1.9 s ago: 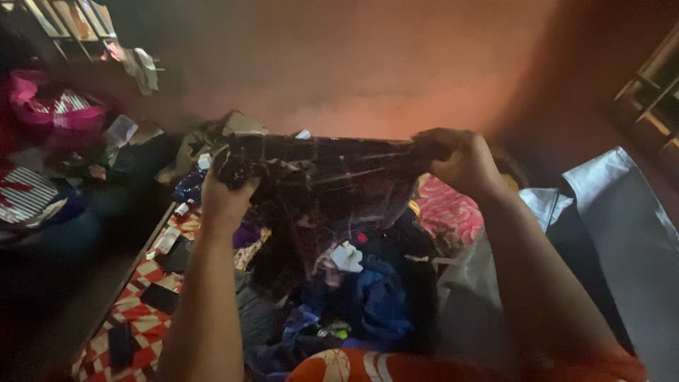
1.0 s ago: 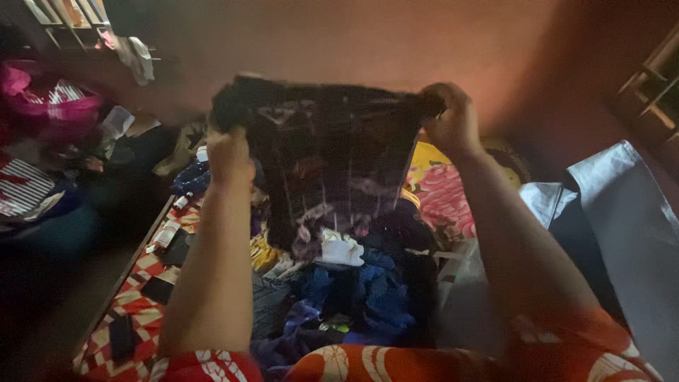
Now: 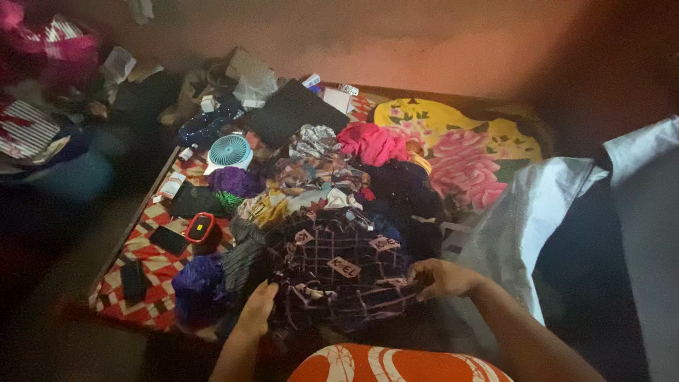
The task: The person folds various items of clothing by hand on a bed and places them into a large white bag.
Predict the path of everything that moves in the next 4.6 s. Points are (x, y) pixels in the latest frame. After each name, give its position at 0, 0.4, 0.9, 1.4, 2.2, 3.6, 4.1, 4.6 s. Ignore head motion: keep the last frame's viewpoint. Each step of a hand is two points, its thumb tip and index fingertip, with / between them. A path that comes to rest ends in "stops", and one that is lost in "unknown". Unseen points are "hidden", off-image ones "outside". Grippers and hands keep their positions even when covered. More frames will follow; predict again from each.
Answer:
dark plaid garment: (342, 271) (349, 262) (350, 245) (356, 238) (351, 247) (341, 228) (363, 173) (338, 210)
left hand: (276, 284)/(285, 278) (288, 223)/(288, 231) (319, 233)/(293, 232) (333, 283)/(330, 280) (302, 278)/(296, 278) (379, 260)/(369, 226) (289, 230)/(301, 229) (294, 212)/(316, 204)
right hand: (420, 299)/(413, 284) (405, 237)/(401, 230) (395, 255)/(401, 256) (405, 259)/(403, 253) (406, 264)/(398, 262) (376, 243)/(353, 243) (384, 173)/(372, 168) (382, 194)/(359, 196)

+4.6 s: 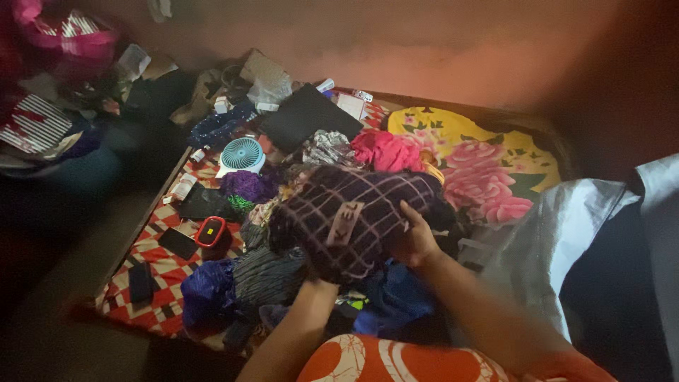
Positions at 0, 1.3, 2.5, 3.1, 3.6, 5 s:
dark plaid garment: (355, 218) (378, 232) (402, 247) (409, 253) (415, 260) (566, 260)
left hand: (311, 218)/(331, 209) (342, 240)/(357, 231) (354, 214)/(382, 211) (364, 209)/(391, 213) (371, 232)/(396, 234) (542, 228)/(556, 238)
right hand: (402, 204)/(378, 204) (412, 231)/(389, 230) (425, 239)/(405, 231) (440, 226)/(403, 232) (438, 229)/(409, 223) (620, 314)/(614, 310)

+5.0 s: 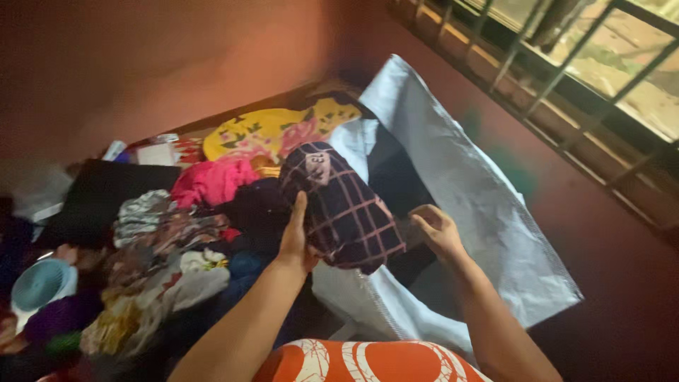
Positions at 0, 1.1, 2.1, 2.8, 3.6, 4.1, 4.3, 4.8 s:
dark plaid garment: (339, 207) (418, 207) hidden hidden hidden hidden hidden hidden
grey shorts with pink drawstring: (193, 291) (193, 291) (193, 291) (193, 291) (210, 283) (148, 292) (170, 301) (176, 298)
large white bag: (430, 218) (410, 218) (408, 202) stops
left hand: (300, 196)/(329, 191) (408, 191)/(387, 200) (259, 264)/(259, 251) (96, 365)/(110, 350) (207, 294)/(208, 292) (151, 323)/(170, 297) (181, 343)/(184, 317) (141, 301)/(146, 293)
right hand: (413, 218)/(411, 216) (537, 202)/(527, 194) (378, 239)/(381, 217) (235, 302)/(230, 281) (238, 330)/(235, 304) (194, 318)/(195, 300) (207, 292)/(208, 275) (209, 276)/(200, 264)

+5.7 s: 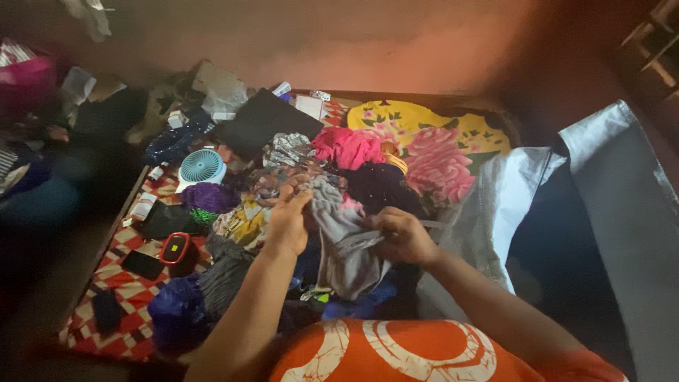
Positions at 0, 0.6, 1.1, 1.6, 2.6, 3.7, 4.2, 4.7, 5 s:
grey shorts with pink drawstring: (345, 242) (317, 231) (343, 257) (343, 236) (353, 263) (363, 266) (350, 273) (354, 257) (351, 259)
left hand: (308, 194)/(302, 174) (278, 184)/(279, 167) (314, 221)/(329, 197) (290, 206)/(285, 191) (346, 241)/(358, 223) (357, 267)/(357, 247) (330, 265)/(326, 253) (332, 222)/(316, 232) (341, 228)/(328, 232)
right hand: (377, 247)/(373, 227) (390, 260)/(374, 232) (379, 223)/(375, 208) (399, 214)/(396, 202) (372, 239)/(367, 229) (383, 236)/(376, 218) (374, 243)/(374, 236) (375, 250)/(373, 244) (375, 249)/(372, 240)

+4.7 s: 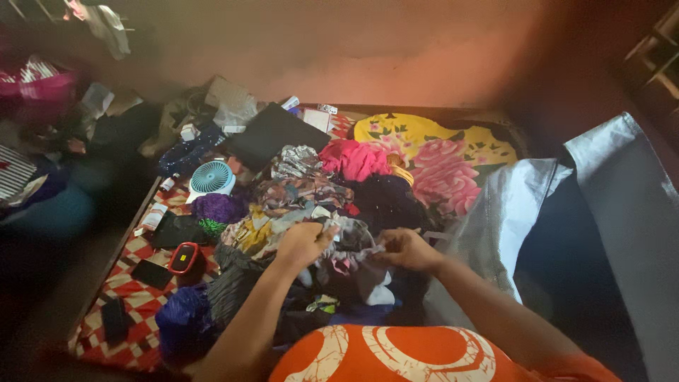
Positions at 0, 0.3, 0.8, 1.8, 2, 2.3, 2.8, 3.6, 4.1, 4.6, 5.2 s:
grey shorts with pink drawstring: (355, 263) (351, 265) (351, 255) (362, 230) (359, 238) (362, 230) (361, 228) (371, 239) (368, 240) (370, 249) (357, 241)
left hand: (334, 229)/(318, 240) (342, 235)/(330, 239) (324, 250)/(317, 226) (315, 216)/(312, 198) (318, 207)/(312, 189) (317, 210)/(316, 194) (316, 203)/(316, 198) (383, 234)/(367, 211) (345, 211)/(343, 198) (355, 219)/(347, 205) (334, 218)/(340, 217)
right hand: (377, 258)/(375, 251) (377, 256)/(374, 247) (394, 231)/(390, 226) (418, 204)/(409, 172) (409, 208)/(393, 187) (416, 193)/(410, 178) (408, 191)/(409, 189) (382, 201)/(377, 199) (381, 217)/(379, 183) (384, 215)/(373, 213) (392, 216)/(376, 219)

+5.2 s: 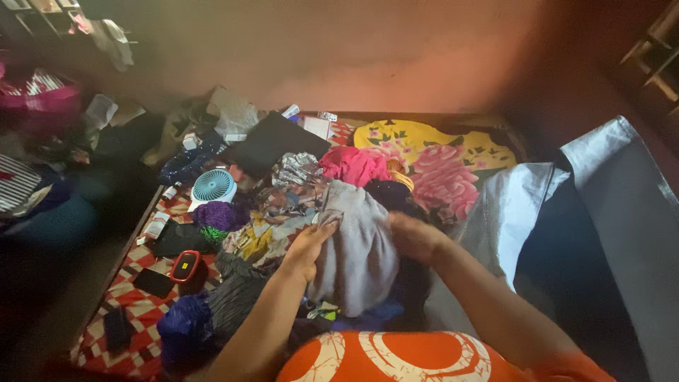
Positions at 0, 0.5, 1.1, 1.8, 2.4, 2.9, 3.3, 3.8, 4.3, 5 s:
grey shorts with pink drawstring: (355, 246) (362, 248) (369, 250) (366, 245) (343, 205) (353, 213) (377, 210) (382, 225) (380, 231) (376, 220)
left hand: (333, 224)/(338, 223) (331, 228)/(339, 227) (368, 261)/(366, 236) (355, 238)/(357, 227) (339, 217)/(343, 200) (334, 231)/(349, 213) (344, 238)/(355, 232) (360, 212)/(351, 201) (356, 213)/(345, 193) (380, 254)/(354, 202)
right hand: (390, 220)/(375, 224) (385, 234)/(365, 228) (383, 226)/(362, 224) (379, 219)/(389, 180) (365, 242)/(374, 196) (371, 224)/(385, 188) (387, 210)/(395, 181) (393, 214)/(387, 195) (390, 222)/(388, 206) (379, 224)/(367, 192)

